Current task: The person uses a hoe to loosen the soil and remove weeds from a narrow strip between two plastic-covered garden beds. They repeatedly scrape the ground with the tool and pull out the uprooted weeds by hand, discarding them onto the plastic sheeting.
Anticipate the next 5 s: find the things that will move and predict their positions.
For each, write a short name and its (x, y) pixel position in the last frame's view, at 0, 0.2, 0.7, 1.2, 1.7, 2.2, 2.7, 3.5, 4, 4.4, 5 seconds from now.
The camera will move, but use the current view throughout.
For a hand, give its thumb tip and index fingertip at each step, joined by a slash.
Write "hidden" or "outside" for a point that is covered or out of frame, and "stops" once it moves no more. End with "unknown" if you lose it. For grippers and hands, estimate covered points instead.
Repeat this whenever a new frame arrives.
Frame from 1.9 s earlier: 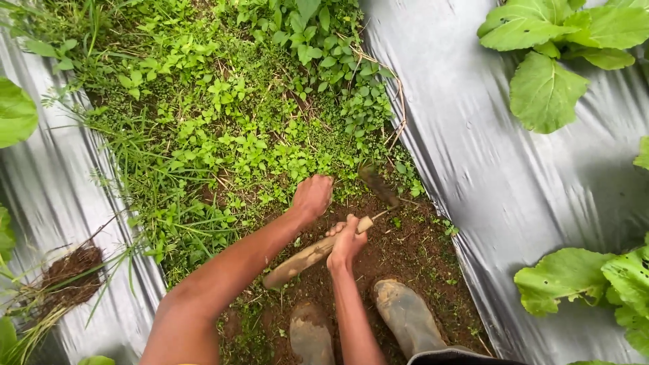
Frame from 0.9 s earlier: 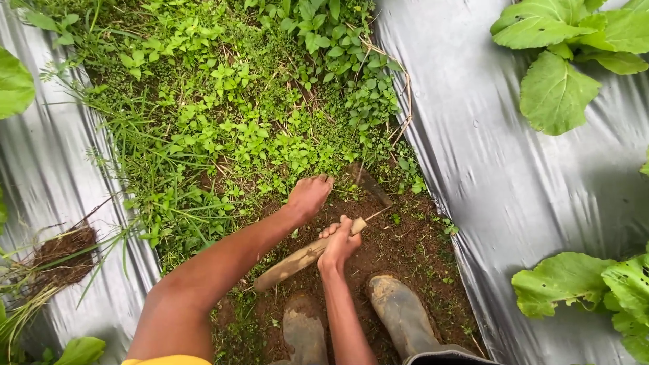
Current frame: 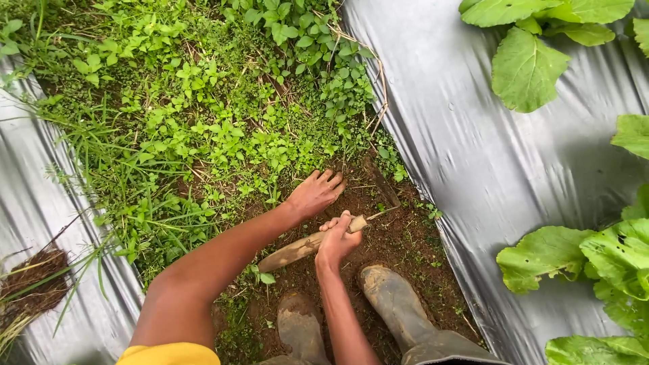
wooden-handled hand hoe: (353, 225) (346, 227) (340, 229) (340, 226) (347, 219) (348, 223) (344, 223) (338, 225) (341, 224) (338, 219) (335, 227)
left hand: (325, 199)/(341, 186) (324, 198)/(338, 192) (304, 195)/(321, 184) (310, 195)/(304, 168) (300, 191)/(303, 187) (293, 191)/(304, 180) (294, 191)/(303, 184) (301, 196)/(303, 186) (293, 198)/(296, 192) (293, 204)/(292, 190) (305, 199)/(303, 187)
right hand: (347, 215)/(343, 218) (337, 219)/(333, 223) (333, 219)/(328, 224) (332, 216)/(326, 223) (341, 206)/(334, 213) (339, 210)/(331, 218) (332, 213)/(327, 218) (330, 212)/(324, 221) (331, 212)/(325, 221) (325, 209)/(322, 216) (323, 231)/(321, 237)

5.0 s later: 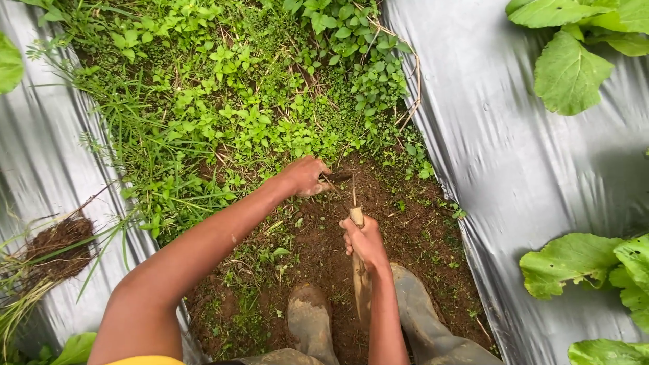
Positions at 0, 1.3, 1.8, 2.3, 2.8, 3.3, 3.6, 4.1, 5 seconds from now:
wooden-handled hand hoe: (357, 219) (346, 233) (365, 227) (363, 217) (357, 201) (352, 196) (358, 199) (356, 203) (359, 208)
left hand: (328, 189)/(327, 177) (299, 196)/(315, 193) (292, 193)/(300, 194) (309, 217)/(311, 203) (320, 175)/(316, 155) (309, 184)/(311, 179) (309, 183)/(311, 179) (305, 180)/(306, 179) (302, 185)/(303, 183)
right hand: (344, 222)/(342, 227) (334, 223)/(332, 230) (354, 215)/(352, 223) (352, 204)/(349, 211) (345, 191)/(342, 196) (339, 187)/(335, 193) (344, 189)/(341, 195) (341, 191)/(340, 200) (346, 196)/(344, 204)

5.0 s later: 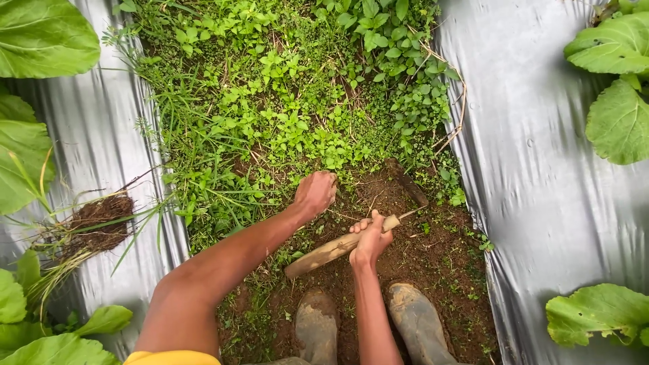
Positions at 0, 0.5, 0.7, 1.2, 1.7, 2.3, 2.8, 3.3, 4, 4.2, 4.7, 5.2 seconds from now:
wooden-handled hand hoe: (386, 224) (369, 221) (371, 225) (378, 224) (376, 230) (376, 240) (376, 236) (369, 233) (342, 240) (365, 223) (375, 231) (357, 245)
left hand: (331, 192)/(332, 190) (329, 188)/(329, 189) (330, 195)/(327, 198) (327, 205)/(322, 201) (323, 201)/(327, 196) (347, 193)/(354, 174) (335, 210)/(344, 201) (331, 206)/(334, 208) (315, 224)/(318, 215) (310, 220)/(316, 216) (312, 239)/(310, 228) (284, 241)/(282, 245)
right hand: (375, 210)/(372, 217) (355, 213)/(352, 219) (357, 215)/(355, 222) (363, 214)/(361, 220) (361, 222)/(359, 225) (362, 229)/(360, 235) (364, 224)/(361, 228) (354, 223)/(352, 229) (327, 236)/(324, 241) (349, 215)/(348, 221) (361, 222)/(359, 229) (340, 238)/(342, 245)

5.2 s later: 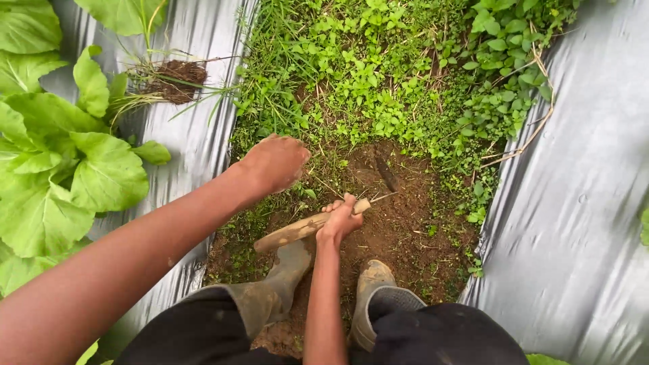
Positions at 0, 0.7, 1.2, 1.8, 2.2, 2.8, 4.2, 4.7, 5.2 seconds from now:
wooden-handled hand hoe: (357, 208) (359, 199) (370, 238) (418, 290) (431, 334) (426, 326) (440, 267) (438, 270) (435, 272)
left hand: (298, 165)/(295, 169) (330, 165)/(332, 157) (338, 198)/(339, 187) (359, 213)/(359, 206) (456, 260)/(469, 240) (468, 262)/(473, 262) (455, 211)/(463, 206) (471, 226)/(479, 215) (452, 210)/(461, 208)
right hand: (347, 194)/(345, 201) (346, 206)/(344, 210) (354, 239)/(362, 233) (417, 271)/(415, 277) (430, 314)/(429, 319) (425, 307)/(423, 312) (438, 257)/(431, 258) (433, 261)/(424, 261) (433, 261)/(423, 262)

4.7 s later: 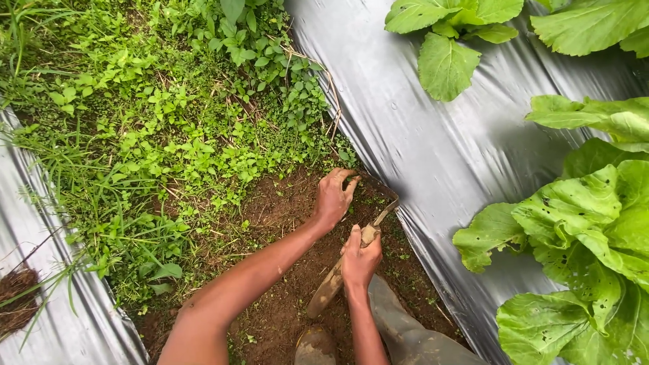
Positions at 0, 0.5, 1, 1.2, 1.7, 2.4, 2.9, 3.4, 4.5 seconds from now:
wooden-handled hand hoe: (367, 235) (365, 239) (370, 239) (369, 238) (361, 234) (360, 237) (364, 238) (368, 235) (373, 248)
left hand: (355, 184)/(353, 173) (336, 186)/(340, 179) (351, 187)/(346, 178) (350, 185)/(349, 181) (342, 191)/(343, 183) (338, 181)/(328, 170) (337, 180)/(335, 172) (336, 201)/(339, 192) (347, 189)/(346, 180)

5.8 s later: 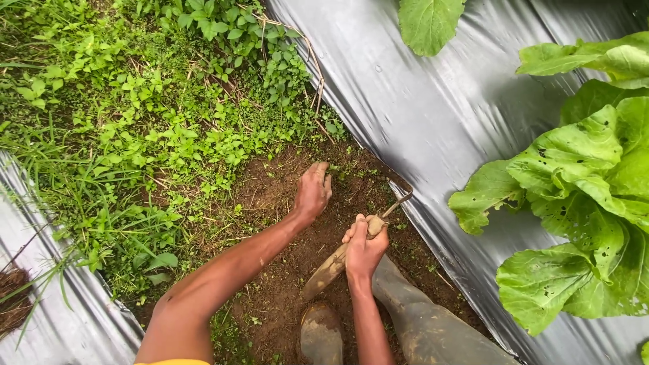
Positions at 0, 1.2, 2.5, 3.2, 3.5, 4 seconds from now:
left hand: (326, 175)/(330, 172) (335, 172)/(340, 163) (335, 164)/(342, 155) (349, 187)/(333, 178) (333, 186)/(329, 177) (315, 179)/(317, 162)

